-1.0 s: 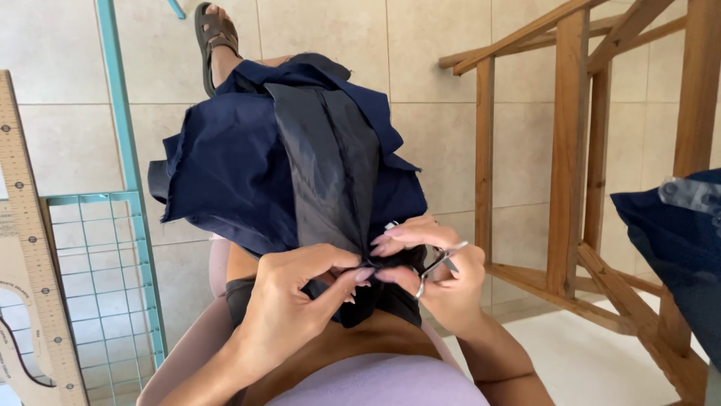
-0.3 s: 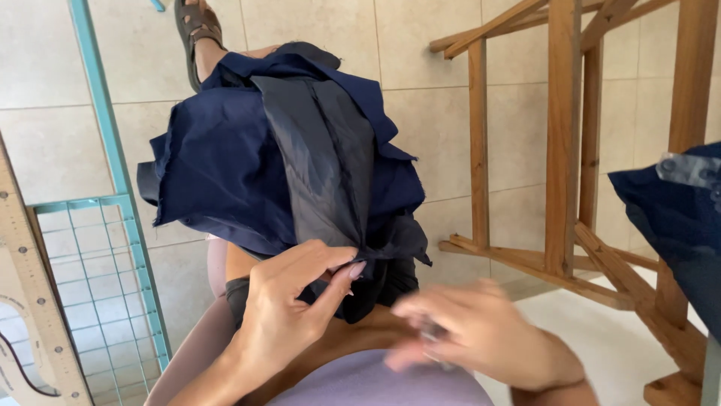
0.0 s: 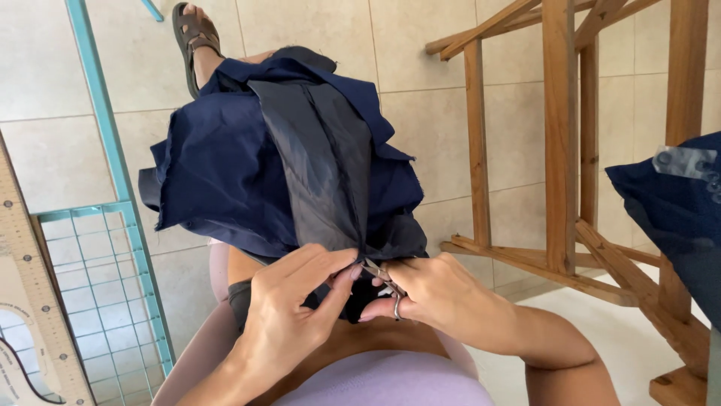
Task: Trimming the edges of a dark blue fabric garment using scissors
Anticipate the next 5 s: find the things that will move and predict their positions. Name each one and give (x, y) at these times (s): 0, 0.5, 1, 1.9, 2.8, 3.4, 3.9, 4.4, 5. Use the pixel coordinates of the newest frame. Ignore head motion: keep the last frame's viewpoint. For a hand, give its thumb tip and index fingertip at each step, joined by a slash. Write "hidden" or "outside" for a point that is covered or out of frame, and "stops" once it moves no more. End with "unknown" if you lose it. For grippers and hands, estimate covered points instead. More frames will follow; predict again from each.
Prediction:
small metal scissors: (385, 283) (390, 283) (392, 283) (434, 234) (437, 228) (378, 283) (379, 275) stops
left hand: (352, 267)/(357, 262) (356, 269)/(360, 266) (354, 269)/(359, 264) (339, 262)/(347, 263) (347, 255)/(354, 245) (348, 259)/(355, 248) (352, 264)/(356, 263) (347, 263)/(354, 250) (343, 262)/(356, 250)
right hand: (367, 322)/(388, 284) (367, 310)/(387, 287) (370, 321)/(387, 290) (382, 231)/(392, 227) (392, 230)/(396, 226) (344, 323)/(380, 289) (347, 307)/(379, 281) (354, 311)/(374, 282) (353, 308)/(378, 283)

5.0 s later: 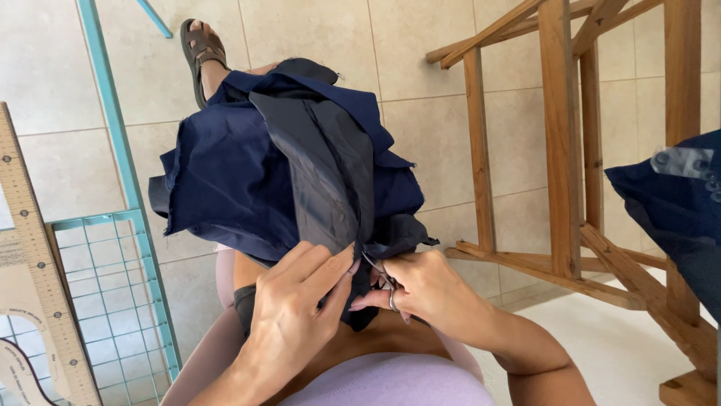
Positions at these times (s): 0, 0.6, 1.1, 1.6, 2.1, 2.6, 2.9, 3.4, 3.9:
navy garment with gray lining: (293, 180) (293, 181) (293, 183) (294, 173) (295, 162) (308, 161) stops
small metal scissors: (384, 277) (391, 279) (428, 231) (424, 262) (491, 284) (408, 288) (406, 285) (408, 279) (411, 277)
left hand: (344, 262)/(356, 250) (346, 262)/(358, 243) (334, 256)/(350, 240) (361, 245)/(355, 234) (375, 240)/(378, 239) (384, 246)/(382, 249) (381, 249)/(382, 245) stops
right hand: (355, 309)/(379, 285) (362, 314)/(381, 289) (379, 226)/(385, 222) (387, 247)/(384, 242) (440, 283)/(456, 247) (401, 322)/(392, 277) (398, 322)/(419, 298) (400, 308)/(398, 282) (405, 304)/(399, 280)

